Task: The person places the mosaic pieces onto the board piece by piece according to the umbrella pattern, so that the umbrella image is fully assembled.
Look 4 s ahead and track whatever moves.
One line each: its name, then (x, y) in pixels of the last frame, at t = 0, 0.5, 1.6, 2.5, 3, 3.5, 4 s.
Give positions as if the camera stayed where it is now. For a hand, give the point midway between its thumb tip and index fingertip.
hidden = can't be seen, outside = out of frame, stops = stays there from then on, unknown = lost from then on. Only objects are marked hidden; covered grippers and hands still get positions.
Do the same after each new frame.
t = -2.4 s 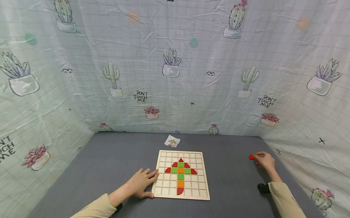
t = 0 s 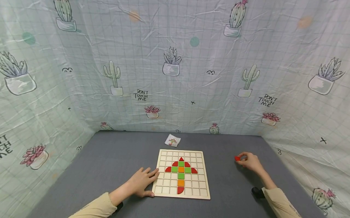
red quarter-circle mosaic piece: (237, 159) (225, 162) (191, 177) (176, 188) (174, 189) stops
right hand: (237, 161) (224, 165) (192, 181) (176, 191) stops

